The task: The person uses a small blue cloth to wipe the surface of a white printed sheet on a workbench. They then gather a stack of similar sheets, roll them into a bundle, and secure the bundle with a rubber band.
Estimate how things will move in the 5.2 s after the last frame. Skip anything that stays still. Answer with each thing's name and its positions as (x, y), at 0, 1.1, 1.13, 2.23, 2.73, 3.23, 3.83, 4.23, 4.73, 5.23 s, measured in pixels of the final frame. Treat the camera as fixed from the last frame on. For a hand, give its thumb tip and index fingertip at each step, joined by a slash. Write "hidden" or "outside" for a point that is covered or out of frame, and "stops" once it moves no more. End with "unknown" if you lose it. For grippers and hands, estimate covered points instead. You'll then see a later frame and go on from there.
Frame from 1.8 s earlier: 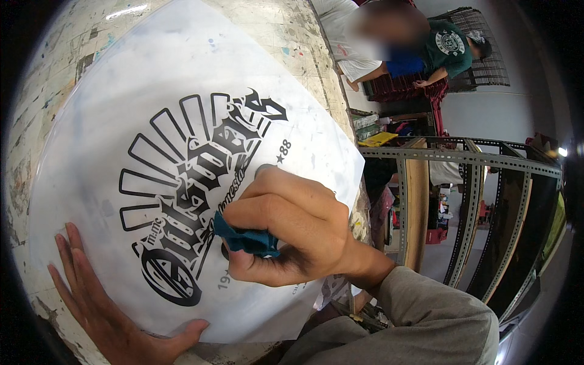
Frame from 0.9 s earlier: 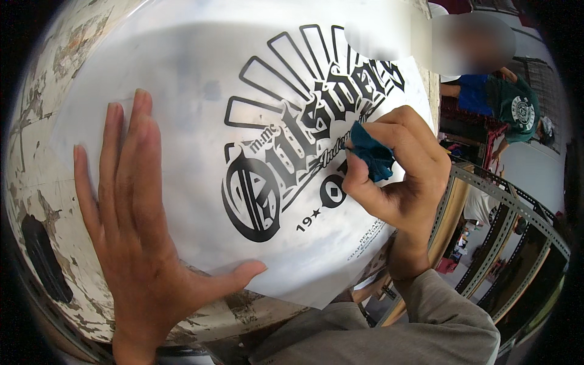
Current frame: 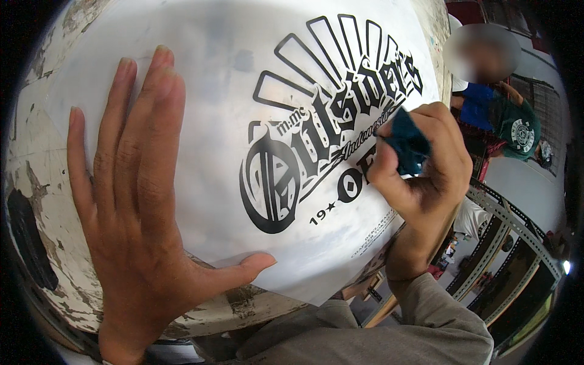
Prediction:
small blue cloth: (408, 144) (379, 235) (382, 227) (391, 128) (377, 129) (426, 177) (471, 216) (453, 231) (459, 226) (456, 216)
white sheet with black printed logo: (301, 123) (309, 110) (309, 109) (384, 50) (374, 65) (373, 69) (443, 61) stops
left hand: (237, 248)/(177, 78) outside outside unknown
right hand: (377, 148)/(391, 126) (364, 235)/(377, 217) (365, 230)/(378, 211) (389, 146)/(398, 98) (377, 144)/(382, 105) (419, 177)/(418, 169) (451, 217)/(471, 204) (433, 239)/(451, 224) (436, 226)/(457, 206) (435, 213)/(452, 196)

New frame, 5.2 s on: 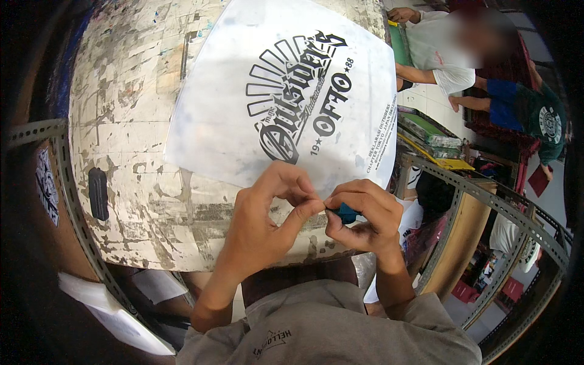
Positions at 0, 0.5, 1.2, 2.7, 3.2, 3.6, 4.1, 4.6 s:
small blue cloth: (344, 214) (380, 158) (349, 100) (248, 198) (253, 186) (295, 110) (288, 90) (279, 92)
white sheet with black printed logo: (298, 96) (298, 96) (301, 95) (248, 67) (250, 61) stops
left hand: (317, 202)/(306, 183) (190, 3)/outside (189, 5)/outside (235, 186)/(230, 163) (235, 175)/(236, 169) (250, 180)/(248, 163) (249, 194)/(257, 178) (247, 195)/(251, 181)
right hand: (332, 211)/(335, 197) (362, 157)/(366, 152) (328, 107)/(332, 92) (232, 196)/(231, 176) (249, 189)/(240, 166) (279, 118)/(277, 102) (280, 95)/(278, 78) (271, 98)/(270, 82)

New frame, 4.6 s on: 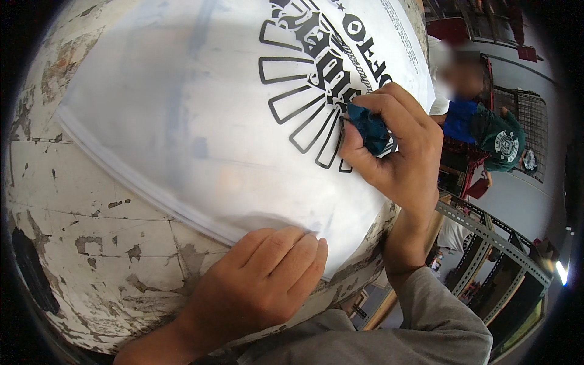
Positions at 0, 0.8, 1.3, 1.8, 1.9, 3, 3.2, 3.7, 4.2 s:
small blue cloth: (369, 128) (386, 130) (405, 123) (392, 128) (398, 121) (401, 123) (392, 129) (424, 145) (384, 149)
left hand: (298, 266)/(307, 247) (318, 266)/(339, 238) (324, 262)/(342, 236) unknown
right hand: (347, 131)/(356, 109) (367, 128)/(376, 110) (385, 125)/(397, 105) (374, 124)/(385, 108) (378, 121)/(388, 104) (380, 124)/(392, 106) (373, 127)/(383, 111) (401, 140)/(412, 126) (368, 151)/(377, 134)

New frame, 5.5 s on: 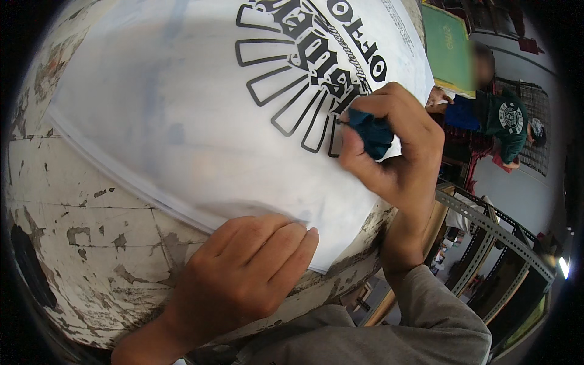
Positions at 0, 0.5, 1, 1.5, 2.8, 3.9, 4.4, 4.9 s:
small blue cloth: (370, 132) (406, 127) (413, 136) (370, 130) (456, 159) (308, 300) (306, 339) (283, 339)
white sheet with black printed logo: (288, 47) (288, 47) (288, 47) (288, 47) (288, 47) (225, 56) (219, 64) (217, 87)
left hand: (287, 258)/(302, 234) (306, 252)/(322, 227) (355, 242)/(371, 214) (291, 258)/(304, 234) (287, 256)/(304, 231) unknown
right hand: (349, 132)/(359, 115) (382, 127)/(394, 112) (402, 131)/(412, 115) (350, 129)/(357, 111) (409, 171)/(416, 140) (319, 321)/(307, 319) (323, 356)/(305, 350) (303, 349)/(284, 345)

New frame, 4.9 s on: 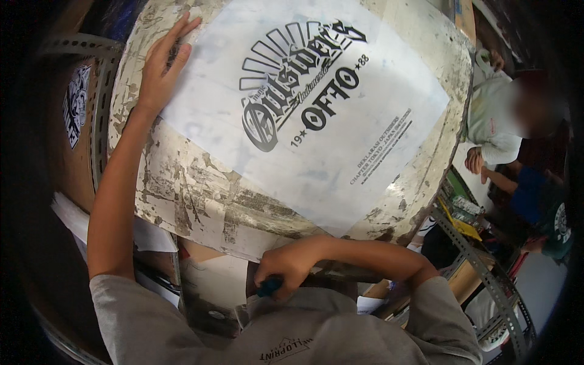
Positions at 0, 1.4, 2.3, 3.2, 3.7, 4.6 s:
small blue cloth: (269, 286) (256, 300) hidden hidden hidden hidden
white sheet with black printed logo: (301, 87) (301, 86) (315, 88) outside outside outside
left hand: (190, 44)/(192, 14) (195, 46)/(197, 22) (215, 43)/(210, 25) unknown
right hand: (277, 302)/(267, 293) (255, 303)/(257, 301) (310, 230)/(311, 223) unknown

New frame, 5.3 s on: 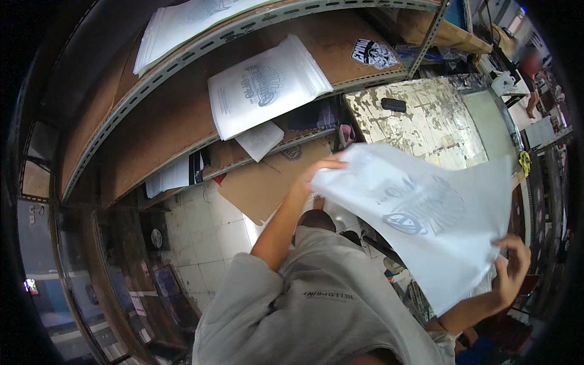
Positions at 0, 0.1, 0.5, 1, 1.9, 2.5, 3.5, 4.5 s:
white sheet with black printed logo: (424, 208) (400, 192) (281, 108) (267, 95) (247, 77) (247, 77) (260, 85) (278, 99)
left hand: (343, 166)/(354, 159) (318, 157)/(328, 139) (214, 123)/(204, 108) (219, 118)/(215, 115) (137, 44)/(133, 51) (138, 46)/(140, 56) (133, 46)/(142, 52) (236, 113)/(233, 116)
right hand: (497, 258)/(501, 247) (484, 222)/(486, 213) (361, 82)/(361, 66) (310, 73)/(314, 68) outside (368, 8)/(372, 11) (309, 75)/(316, 68) (314, 79)/(315, 72)

